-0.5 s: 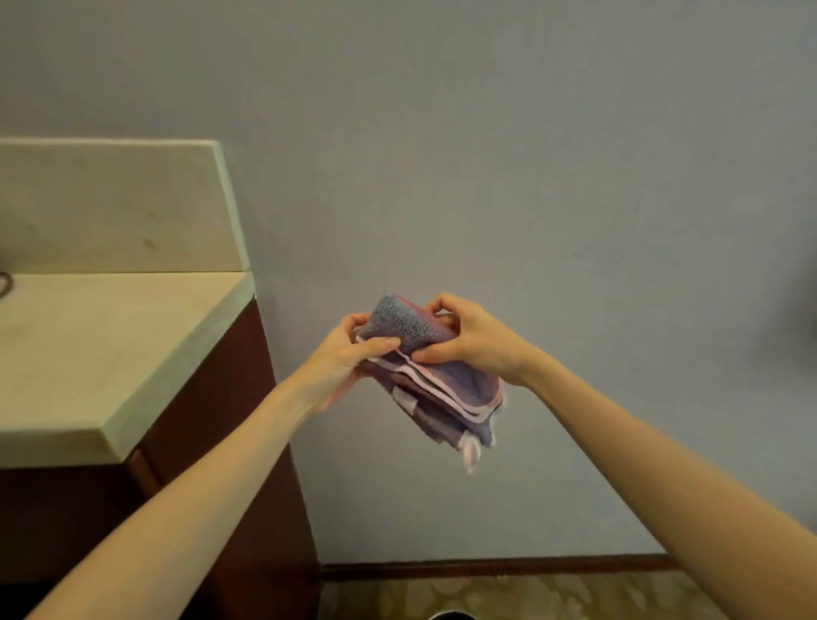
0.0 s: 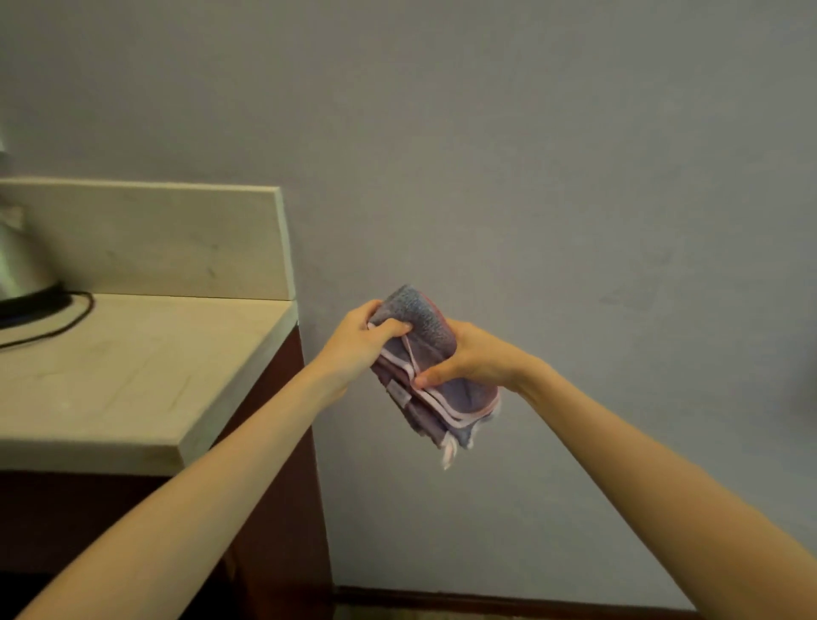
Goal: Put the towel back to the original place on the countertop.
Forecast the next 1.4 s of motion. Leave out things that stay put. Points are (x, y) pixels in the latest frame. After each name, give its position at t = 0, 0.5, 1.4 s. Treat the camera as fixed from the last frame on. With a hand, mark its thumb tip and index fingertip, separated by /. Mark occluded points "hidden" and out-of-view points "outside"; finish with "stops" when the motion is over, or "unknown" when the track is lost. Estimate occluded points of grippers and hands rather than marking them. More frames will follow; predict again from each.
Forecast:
folded purple towel: (430, 364) (348, 308) (235, 298)
left hand: (406, 325)/(406, 320) (315, 277)/(310, 276) (201, 302)/(184, 286)
right hand: (413, 382)/(405, 339) (383, 340)/(391, 307) (258, 305)/(273, 277)

